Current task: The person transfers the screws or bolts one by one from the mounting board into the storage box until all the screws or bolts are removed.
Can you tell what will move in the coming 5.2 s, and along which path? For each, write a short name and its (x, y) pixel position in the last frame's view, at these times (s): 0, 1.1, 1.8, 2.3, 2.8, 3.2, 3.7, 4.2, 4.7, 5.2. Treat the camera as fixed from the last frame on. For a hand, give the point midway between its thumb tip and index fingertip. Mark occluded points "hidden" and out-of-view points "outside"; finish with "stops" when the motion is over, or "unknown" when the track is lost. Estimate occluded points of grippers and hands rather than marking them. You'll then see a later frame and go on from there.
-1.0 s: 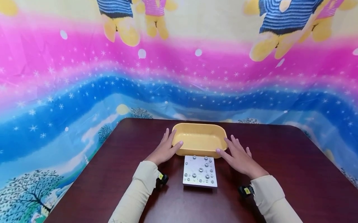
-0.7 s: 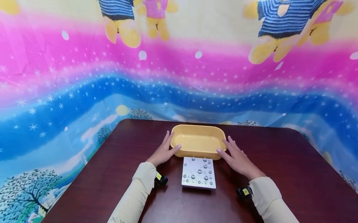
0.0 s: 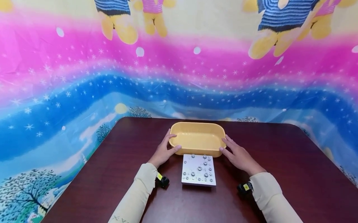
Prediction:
small silver screw: (209, 160) (209, 160) (210, 159) (209, 159) (209, 159) (209, 159) (208, 159) (208, 158) (208, 155) (208, 145)
right hand: (223, 144) (223, 146) (212, 161) (213, 159) (212, 158) (212, 158) (212, 159) (213, 159) (211, 155) (211, 147)

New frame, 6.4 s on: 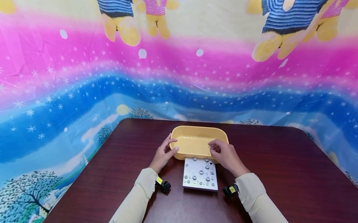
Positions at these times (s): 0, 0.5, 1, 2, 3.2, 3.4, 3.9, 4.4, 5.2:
small silver screw: (210, 146) (203, 142) stops
right hand: (211, 149) (211, 146) (211, 147) (216, 172) (214, 174) (214, 175) (213, 175) (214, 171) (212, 169)

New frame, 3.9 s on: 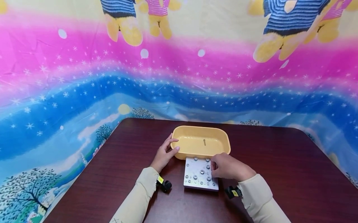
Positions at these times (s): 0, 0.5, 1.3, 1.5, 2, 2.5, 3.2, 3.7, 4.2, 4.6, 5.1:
small silver screw: (213, 171) (213, 170) (211, 167) (210, 165) (209, 157) (207, 146) stops
right hand: (214, 174) (215, 171) (213, 168) (212, 167) (211, 156) (210, 145) (209, 145) (209, 144) (210, 143) (211, 144) (211, 160)

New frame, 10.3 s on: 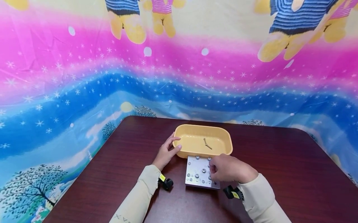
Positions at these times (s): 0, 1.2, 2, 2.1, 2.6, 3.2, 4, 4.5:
small silver screw: (213, 178) (208, 165) (206, 149) (206, 147) (206, 144) (207, 146) (204, 143) (204, 143)
right hand: (217, 177) (210, 162) (208, 149) (208, 148) (208, 145) (209, 147) (208, 145) (208, 143)

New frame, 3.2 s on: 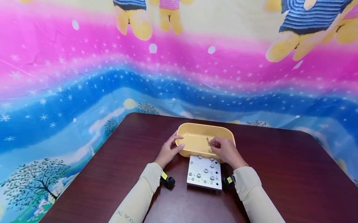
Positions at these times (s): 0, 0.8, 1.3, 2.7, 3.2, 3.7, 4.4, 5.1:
right hand: (212, 147) (212, 145) (211, 143) (211, 171) stops

